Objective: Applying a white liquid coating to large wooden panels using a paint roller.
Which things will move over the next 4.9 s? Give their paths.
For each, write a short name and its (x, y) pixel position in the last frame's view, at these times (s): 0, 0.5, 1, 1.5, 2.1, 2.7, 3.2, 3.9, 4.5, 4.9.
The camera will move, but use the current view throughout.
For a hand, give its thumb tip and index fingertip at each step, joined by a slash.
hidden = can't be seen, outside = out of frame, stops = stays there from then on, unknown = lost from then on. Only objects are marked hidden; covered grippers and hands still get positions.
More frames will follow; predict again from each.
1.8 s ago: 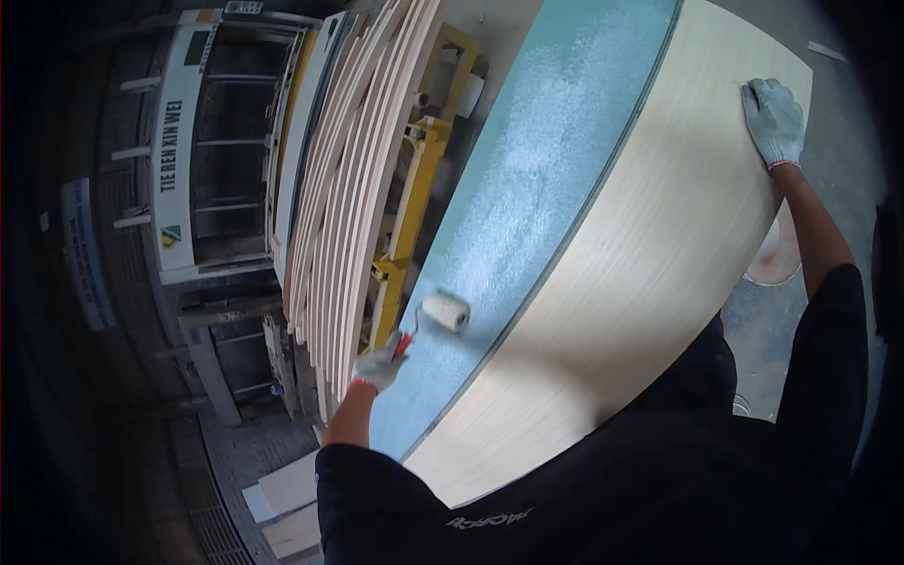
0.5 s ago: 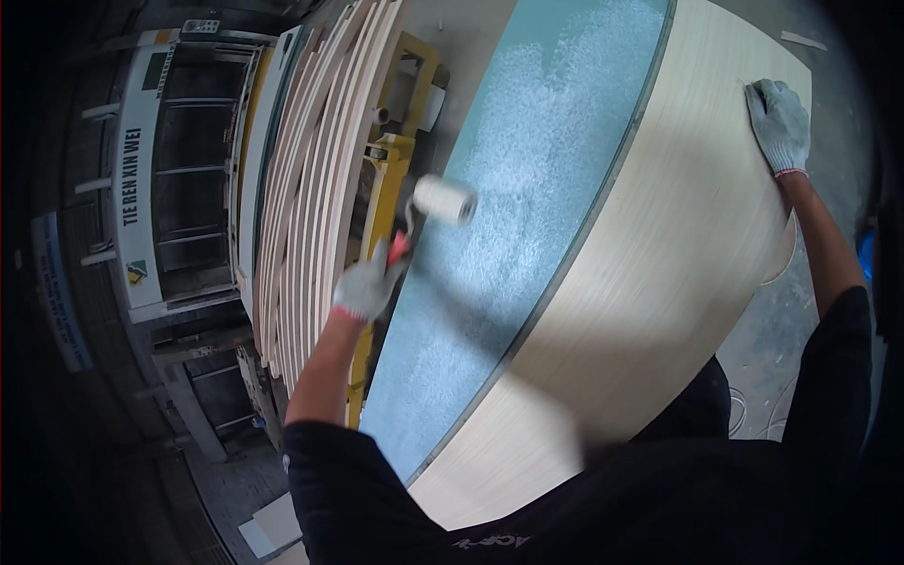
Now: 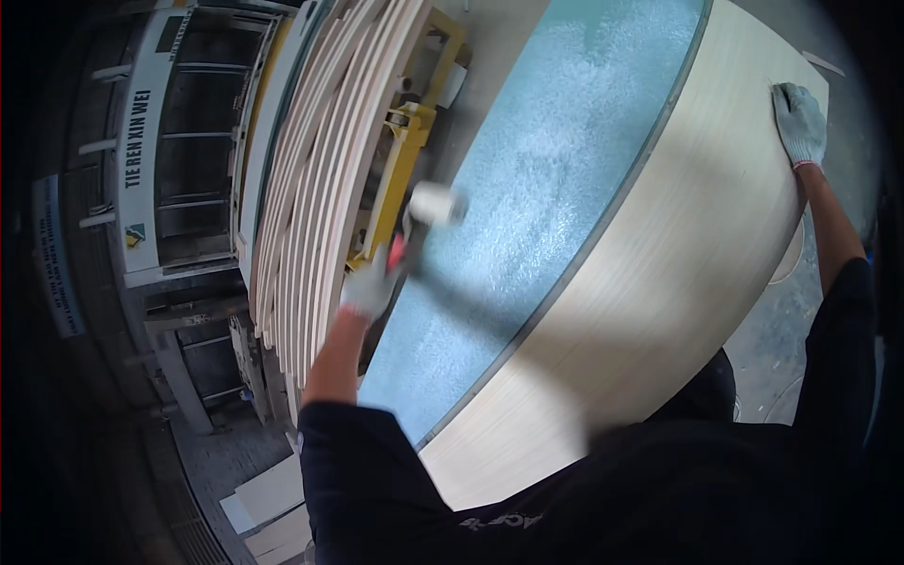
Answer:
paint roller with red handle: (428, 210) (467, 158) (405, 290) (490, 166) (427, 346) (525, 159) (587, 44) (605, 1) outside outside
long pale wood-grain panel: (643, 297) (643, 297) (643, 297) (643, 297) (643, 297) (643, 297) (643, 297) (643, 297) (717, 192) (737, 208)
left hand: (401, 270)/(383, 251) (429, 222)/(411, 195) (384, 339)/(371, 308) (443, 225)/(433, 185) (396, 394)/(388, 367) (492, 231)/(469, 223) (582, 103)/(554, 107) (646, 19)/(656, 29) outside/(672, 12) (678, 11)/(697, 29)
right hand: (778, 87)/(783, 87) (778, 89)/(783, 90) (776, 85)/(783, 84) (774, 89)/(780, 89) (770, 80)/(775, 76) (777, 94)/(781, 96) (772, 84)/(774, 87) (767, 53)/(772, 56) (765, 45)/(766, 55) (775, 46)/(779, 59)

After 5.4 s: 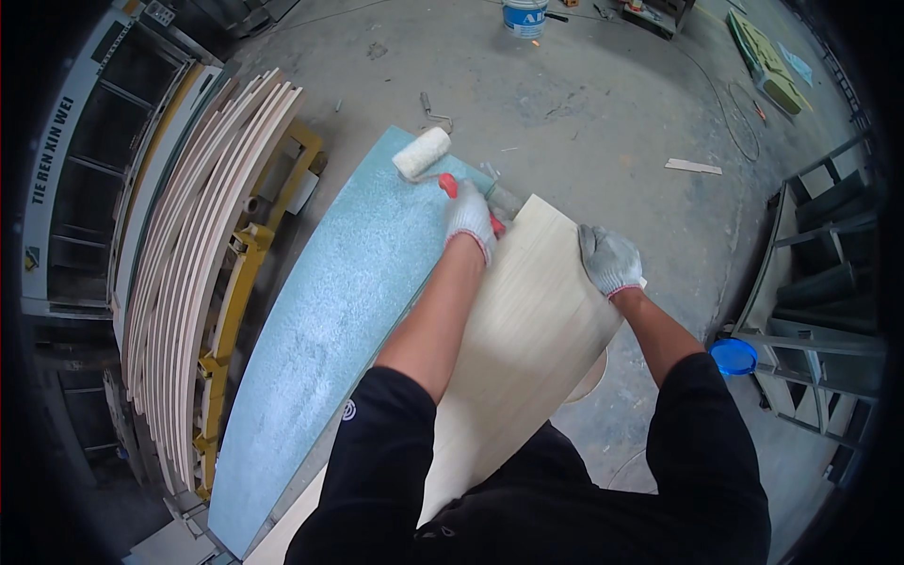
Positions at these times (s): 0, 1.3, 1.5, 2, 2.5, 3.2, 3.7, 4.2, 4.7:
paint roller with red handle: (422, 158) (464, 170) (392, 125) (394, 137) (335, 322) (366, 266) (320, 379) (340, 364) (470, 182)
long pale wood-grain panel: (487, 388) (503, 395) (447, 417) stops
left hand: (478, 186)/(494, 202) (491, 191)/(499, 202) (424, 145)/(437, 161) (422, 160)/(432, 180) (343, 401)/(336, 399) (337, 316)/(322, 312) (298, 415)/(286, 405) (314, 403)/(300, 392) (429, 231)/(399, 234)
right hand: (588, 229)/(596, 245) (600, 238)/(606, 250) (588, 235)/(594, 245) (589, 235)/(597, 248) (598, 225)/(606, 229) (601, 220)/(609, 212) (599, 229)/(608, 228) (595, 231)/(602, 240) (590, 235)/(596, 246)

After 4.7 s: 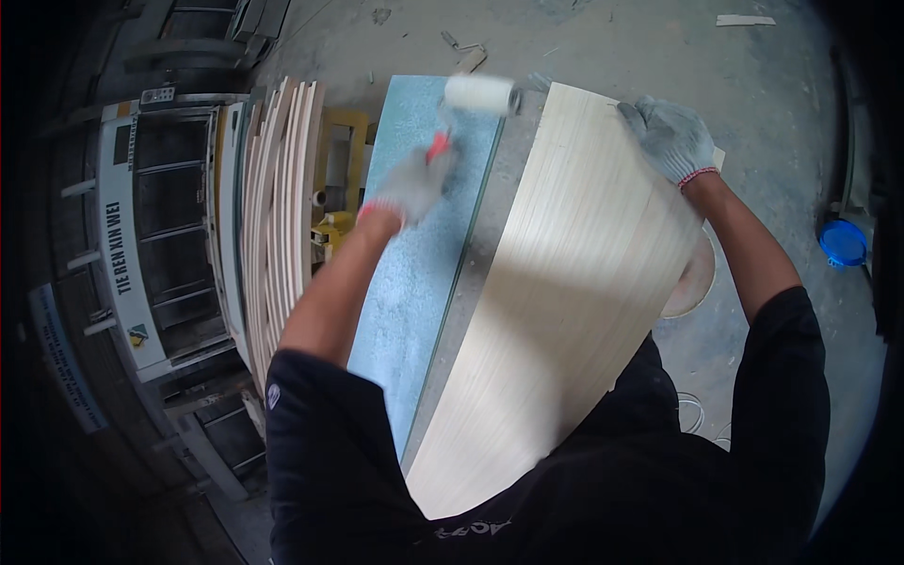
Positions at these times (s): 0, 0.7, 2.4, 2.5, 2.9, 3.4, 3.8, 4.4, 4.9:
paint roller with red handle: (470, 100) (435, 185) (379, 456) (379, 459) (349, 331) (381, 319) (392, 375) (417, 269) (390, 138)
left hand: (444, 167)/(424, 180) (420, 235)/(399, 238) (371, 477)/(364, 475) (371, 485)/(364, 485) (339, 369)/(333, 364) (371, 363)/(362, 349) (381, 416)/(370, 411) (401, 327)/(388, 312) (377, 189)/(361, 196)
right hand: (625, 108)/(642, 120) (628, 103)/(644, 105) (607, 159)/(613, 134) (607, 159)/(613, 134) (597, 186)/(604, 165) (594, 184)/(600, 169) (590, 204)/(593, 196) (617, 124)/(621, 94) (607, 133)/(613, 95)

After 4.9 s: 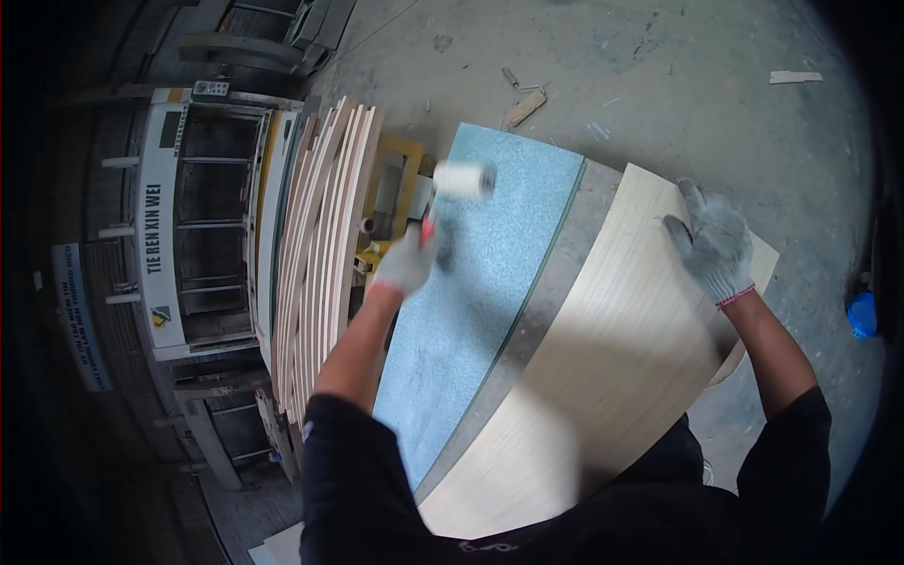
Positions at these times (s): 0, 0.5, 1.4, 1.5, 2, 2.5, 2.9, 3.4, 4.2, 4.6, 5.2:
paint roller with red handle: (456, 185) (424, 224) (431, 214) (437, 191) (402, 303) (440, 146) (499, 198) (540, 170) (550, 166) (539, 144) (504, 273)
left hand: (438, 237)/(420, 239) (403, 271)/(388, 267) (406, 251)/(391, 243) (410, 238)/(395, 229) (380, 346)/(376, 340) (433, 187)/(417, 206) (523, 248)/(534, 264) (573, 210)/(582, 226) (587, 221)/(595, 243) (541, 206)/(533, 224) (463, 333)/(450, 305)

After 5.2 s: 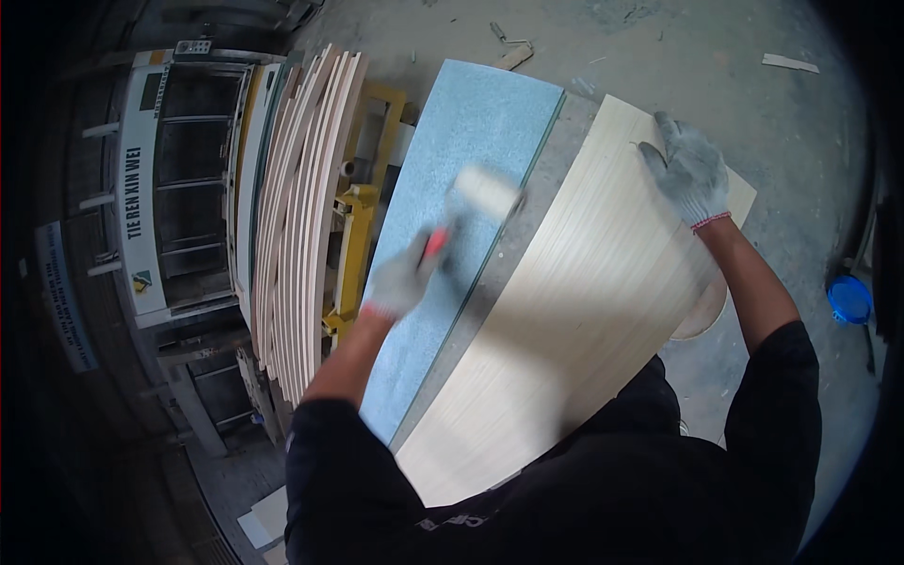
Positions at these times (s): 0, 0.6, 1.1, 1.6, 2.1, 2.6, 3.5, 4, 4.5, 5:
paint roller with red handle: (479, 196) (404, 355) (417, 99) (391, 341) (365, 317) (359, 438) (369, 419) (407, 243) (376, 413) (372, 428)
left hand: (438, 255)/(425, 229) (382, 393)/(371, 372) (389, 166)/(377, 167) (383, 386)/(371, 370) (354, 355)/(346, 339) (355, 465)/(347, 456) (356, 448)/(348, 437) (418, 267)/(410, 263) (361, 443)/(353, 429) (357, 449)/(349, 435)
right hand: (651, 146)/(665, 117) (652, 143)/(662, 116) (654, 137)/(659, 104) (600, 253)/(592, 234) (471, 410)/(480, 413) (473, 406)/(479, 415) (467, 418)/(478, 421) (459, 418)/(476, 418) (467, 411)/(482, 420) (455, 451)/(466, 460)

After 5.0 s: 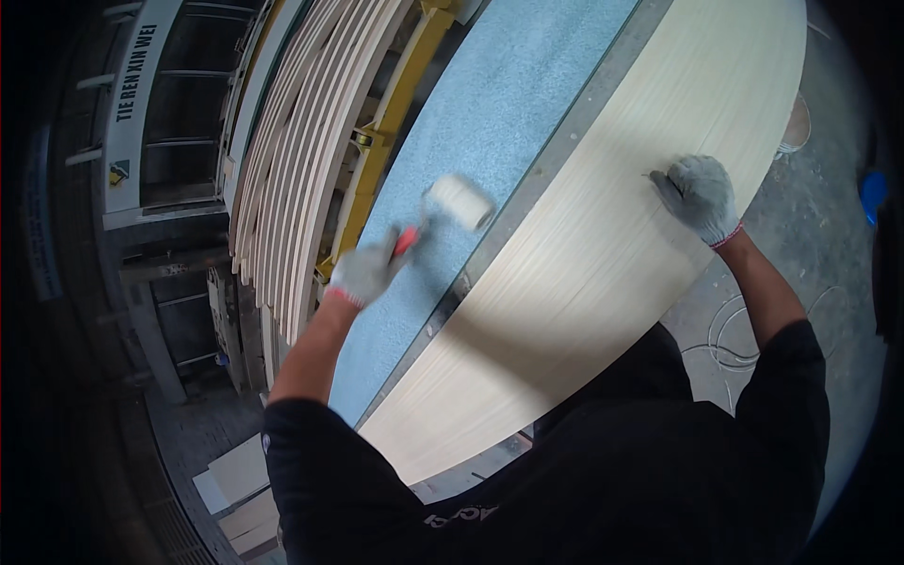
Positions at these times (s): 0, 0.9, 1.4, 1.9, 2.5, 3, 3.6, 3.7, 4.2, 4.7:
paint roller with red handle: (451, 206) (387, 334) (350, 380) (435, 123) (357, 348) (376, 357) (619, 230) (645, 196) hidden (766, 11)
left hand: (407, 258)/(395, 230) (363, 377)/(352, 359) (336, 415)/(326, 401) (424, 171)/(408, 156) (349, 390)/(341, 369) (404, 413)/(390, 396) (574, 313)/(550, 266) (599, 273)/(575, 223) outside (760, 46)/(736, 26)
right hand: (660, 174)/(684, 187) (644, 235)/(655, 229) (537, 324)/(544, 325) (529, 329)/(544, 331) (527, 329)/(545, 331) (520, 358)/(534, 353) (758, 456)/(753, 453) (760, 441)/(752, 442) (752, 413)/(745, 415) (859, 225)/(856, 229)

